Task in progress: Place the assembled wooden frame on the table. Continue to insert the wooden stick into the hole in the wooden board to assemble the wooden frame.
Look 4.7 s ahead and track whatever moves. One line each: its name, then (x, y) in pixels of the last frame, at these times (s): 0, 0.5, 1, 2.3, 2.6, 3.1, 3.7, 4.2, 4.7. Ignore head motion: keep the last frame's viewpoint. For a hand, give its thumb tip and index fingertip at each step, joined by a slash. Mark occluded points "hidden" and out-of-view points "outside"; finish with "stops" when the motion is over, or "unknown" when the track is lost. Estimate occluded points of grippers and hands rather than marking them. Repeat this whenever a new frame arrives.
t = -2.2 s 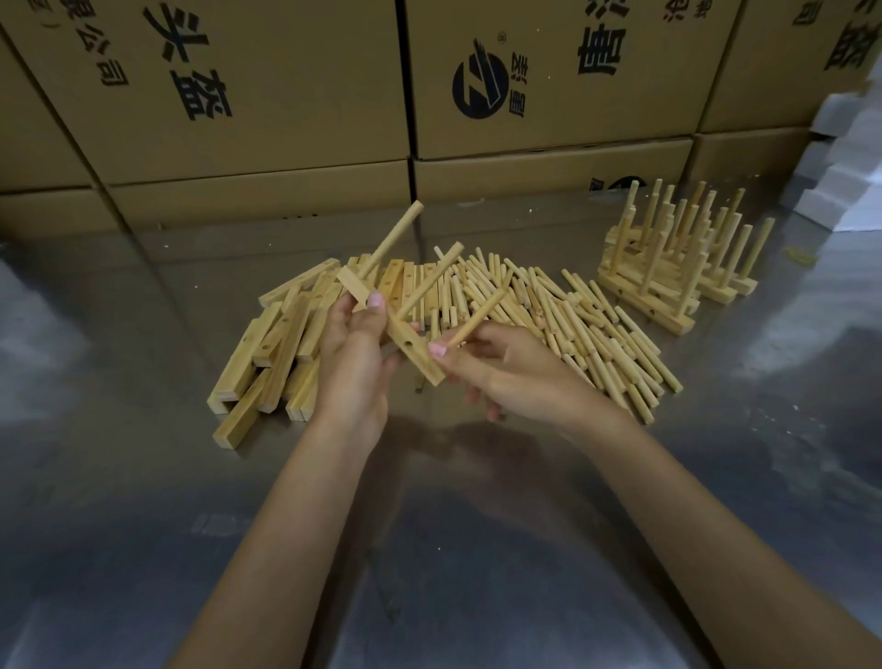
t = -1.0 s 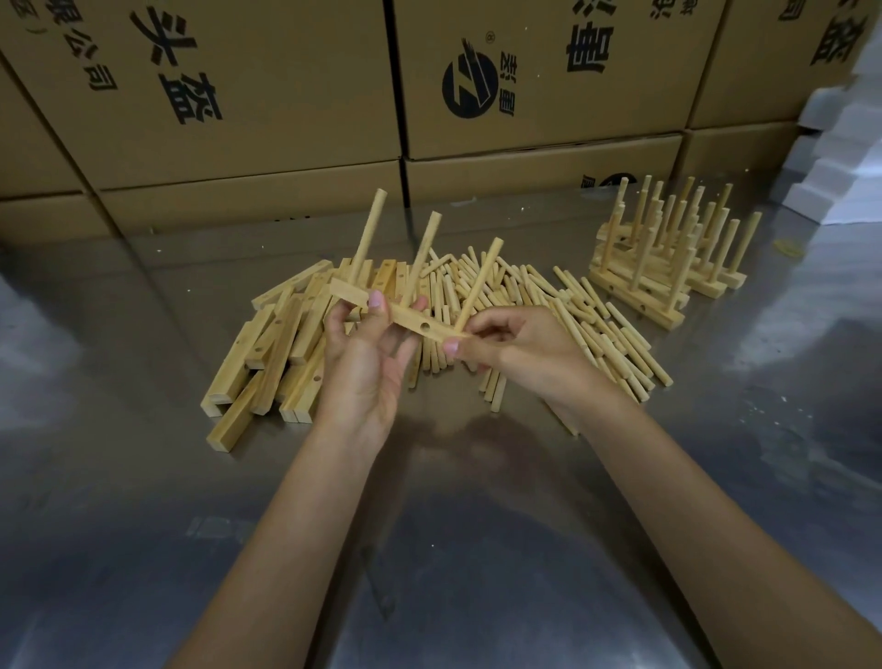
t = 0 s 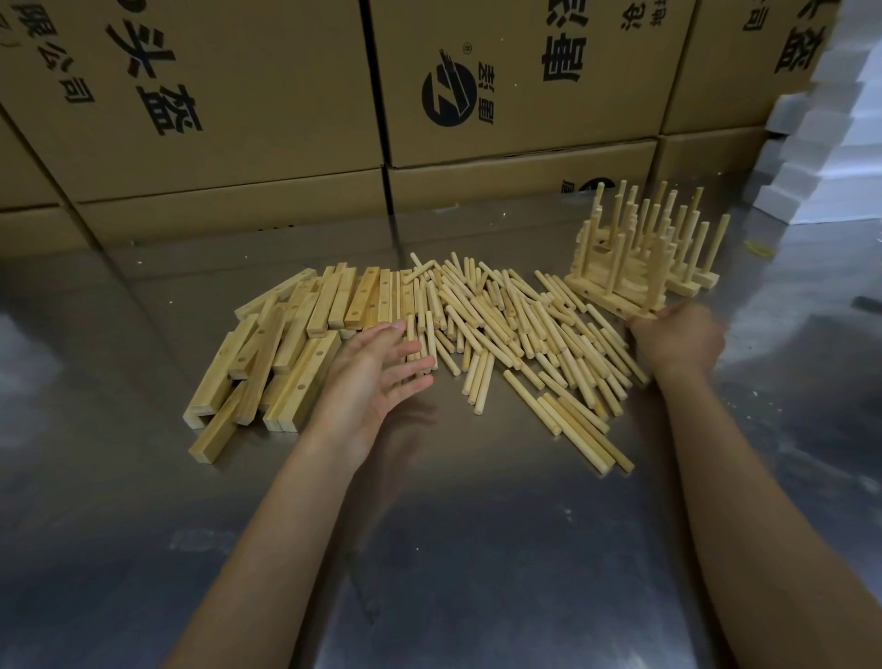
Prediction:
pale wooden board with holes: (310, 382) (310, 382) (340, 360) (383, 355) (388, 369) (339, 371) (347, 377) (361, 389) (369, 387)
round wooden stick: hidden hidden hidden (480, 392) (480, 392) (480, 392) (460, 316) (455, 332) (459, 344)
left hand: (403, 326)/(400, 323) (354, 343)/(368, 326) (343, 375)/(336, 343) (400, 346)/(421, 360) (416, 335)/(452, 351) (361, 330)/(393, 336) (390, 324)/(411, 341) (410, 335)/(434, 320) (413, 334)/(427, 315)
right hand: (633, 319)/(645, 329) (634, 320)/(646, 323) (522, 332)/(528, 342) (437, 316)/(427, 325) (439, 315)/(425, 328) (464, 381)/(496, 391) (452, 321)/(458, 324) (450, 335)/(441, 325) (441, 345)/(443, 339)

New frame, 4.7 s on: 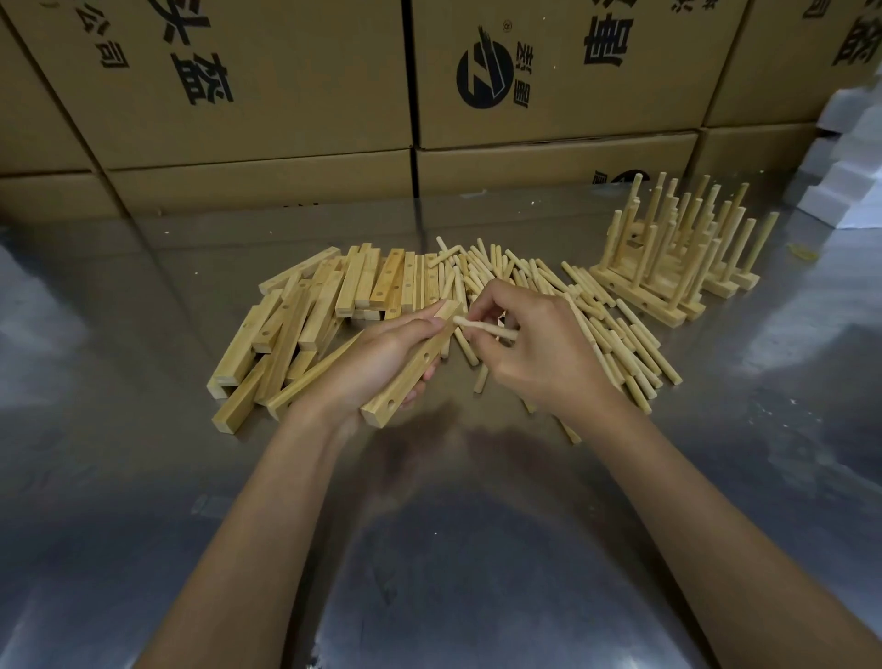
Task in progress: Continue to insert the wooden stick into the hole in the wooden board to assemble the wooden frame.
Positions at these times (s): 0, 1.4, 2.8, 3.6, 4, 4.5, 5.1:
pale wooden board with holes: (412, 364) (373, 346) (404, 345) (395, 349) (391, 351) (395, 349) (411, 352)
round wooden stick: (492, 330) (432, 283) (476, 305) (458, 283) (454, 286) (461, 295) (477, 312)
round wooden stick: (528, 403) (516, 390) (463, 347) (459, 333) (451, 319) (448, 336) (468, 347)
left hand: (441, 318)/(455, 299) (377, 300)/(391, 285) (416, 301)/(421, 277) (397, 302)/(421, 299) (396, 303)/(416, 295) (403, 301)/(414, 283) (414, 304)/(416, 278)
right hand: (469, 330)/(472, 325) (506, 374)/(525, 383) (442, 338)/(429, 348) (444, 315)/(447, 331) (448, 320)/(455, 316) (443, 344)/(429, 335) (449, 345)/(438, 353)

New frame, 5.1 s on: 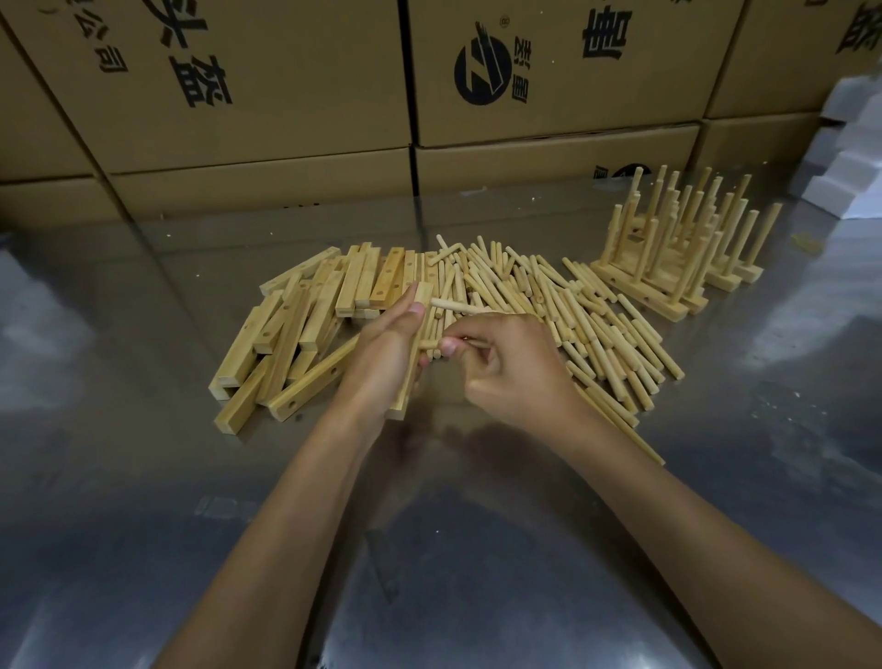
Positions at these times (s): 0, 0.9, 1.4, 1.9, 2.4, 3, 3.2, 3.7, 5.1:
pale wooden board with holes: (411, 350) (392, 352) (379, 351) (393, 354) (400, 353) (407, 352) (405, 350) (390, 352) (427, 369)
round wooden stick: (475, 309) (450, 304) (436, 304) (457, 300) (467, 303) (476, 305) (475, 306) (447, 306) (501, 330)
round wooden stick: (466, 345) (520, 459) stops
round wooden stick: (546, 415) (546, 415) (514, 413) (435, 345) (442, 336) (463, 344) (466, 345) (447, 340) (485, 389)
left hand: (413, 302)/(415, 276) (394, 307)/(398, 290) (379, 306)/(385, 295) (399, 310)/(415, 301) (408, 308)/(422, 289) (416, 306)/(421, 280) (415, 306)/(420, 281) (400, 306)/(408, 287) (456, 320)/(468, 287)
right hand: (448, 343)/(438, 351) (521, 308)/(510, 310) (486, 411)/(524, 412) (453, 352)/(446, 362) (437, 345)/(433, 342) (442, 341)/(432, 353) (440, 341)/(430, 353) (437, 318)/(441, 330) (477, 320)/(482, 358)

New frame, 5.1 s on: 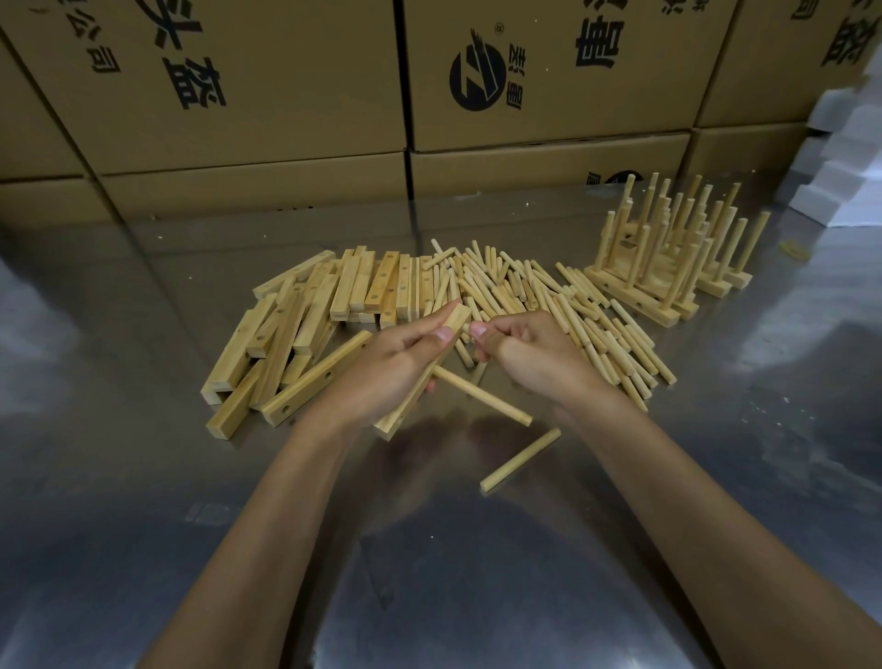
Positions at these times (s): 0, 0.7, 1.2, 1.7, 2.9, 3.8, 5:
pale wooden board with holes: (422, 374) (338, 345) (331, 340) (348, 337) (370, 330) (405, 329) (402, 331)
round wooden stick: (496, 335) (393, 286) (374, 287) (397, 285) (417, 274) (457, 279) (460, 292)
round wooden stick: (482, 396) (388, 313) (378, 306) (400, 311) (424, 309) (461, 325) (455, 338)
round wooden stick: hidden hidden hidden (485, 343) (401, 365) (455, 383) (423, 388)
left hand: (452, 325)/(463, 292) (344, 316)/(364, 314) (331, 312)/(344, 304) (351, 306)/(357, 293) (363, 295)/(363, 270) (395, 299)/(391, 264) (402, 303)/(403, 266)
right hand: (472, 324)/(477, 363) (508, 364)/(491, 373) (540, 313)/(530, 310) (486, 321)/(498, 333) (422, 371)/(407, 360) (431, 386)/(443, 415) (413, 379)/(409, 417)

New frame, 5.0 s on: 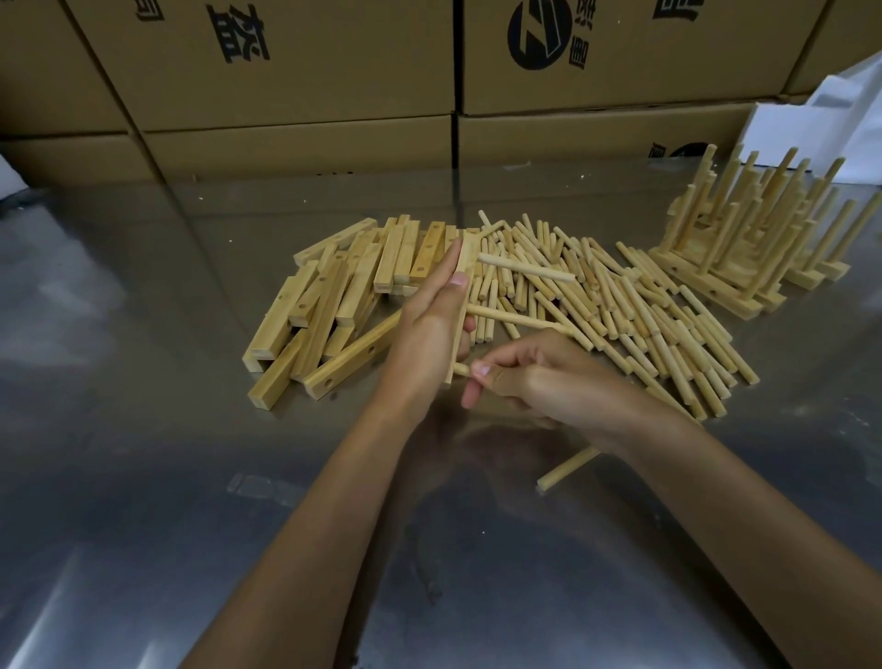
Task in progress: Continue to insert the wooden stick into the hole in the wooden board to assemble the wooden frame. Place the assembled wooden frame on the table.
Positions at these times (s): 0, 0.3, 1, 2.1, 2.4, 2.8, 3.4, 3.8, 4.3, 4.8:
pale wooden board with holes: (460, 308) (436, 304) (423, 289) (248, 240) (249, 260) (252, 268) stops
round wooden stick: (526, 268) (493, 256) (436, 216) (263, 193) (248, 208) stops
round wooden stick: (518, 319) (496, 301) (468, 256) (243, 191) (235, 218) (238, 226) stops
round wooden stick: (489, 374) (479, 357) (505, 303) (212, 190) (216, 229) (223, 249) stops
golden wooden board with holes: (354, 355) (354, 355) (354, 355) (354, 355) (354, 355) (354, 355) (409, 339) (409, 340) (394, 337) (375, 341)
left hand: (457, 277)/(459, 236) (428, 270)/(427, 235) (410, 266)/(380, 239) (255, 242)/(234, 241) (242, 269)/(218, 276) (245, 276)/(203, 272) (408, 310)/(389, 332) (420, 294)/(410, 299) (416, 276)/(447, 293) (406, 285)/(443, 304)
right hand: (467, 361)/(461, 401) (467, 355)/(454, 357) (495, 294)/(501, 296) (545, 304)/(531, 294) (538, 308)/(522, 300) (535, 312)/(519, 304) (536, 315)/(515, 309) (530, 327)/(512, 325) (511, 309)/(499, 307) (502, 297)/(520, 320)

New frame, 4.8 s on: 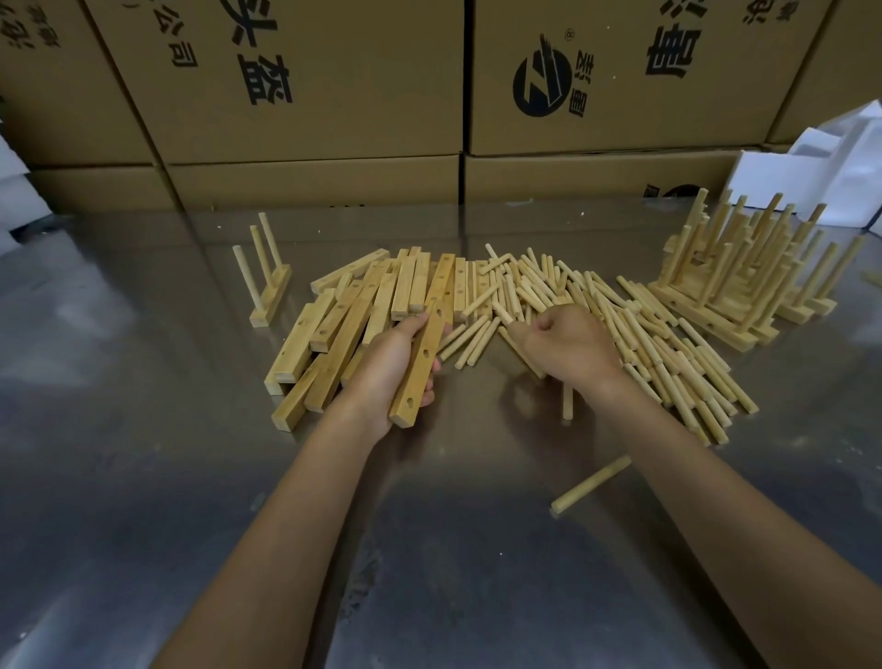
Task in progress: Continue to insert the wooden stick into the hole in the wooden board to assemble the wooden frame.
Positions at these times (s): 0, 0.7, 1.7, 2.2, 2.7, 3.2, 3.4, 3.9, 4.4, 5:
golden wooden board with holes: (419, 367) (448, 368) (465, 371) (410, 359) (398, 358) (424, 362) (432, 360) (437, 355) (377, 342) (387, 343)
round wooden stick: (522, 352) (518, 326) (537, 337) (460, 304) (447, 296) (488, 308) (493, 306) (499, 303) (418, 276) (429, 281)
round wooden stick: hidden hidden hidden (525, 354) (517, 346) (472, 348) (479, 348) (491, 345) (422, 308) (432, 316)
left hand: (423, 314)/(457, 332) (469, 306)/(496, 293) (493, 312)/(517, 293) (417, 312)/(432, 314) (405, 313)/(421, 321) (435, 314)/(449, 308) (437, 309)/(451, 295) (452, 305)/(449, 284) (381, 299)/(398, 306) (390, 302)/(404, 305)
right hand: (513, 327)/(530, 349) (526, 336)/(511, 312) (524, 326)/(509, 336) (587, 325)/(576, 328) (531, 358)/(536, 345) (474, 357)/(459, 343) (479, 351)/(461, 347) (479, 341)/(472, 334) (480, 358)/(461, 351) (495, 366)/(495, 366)

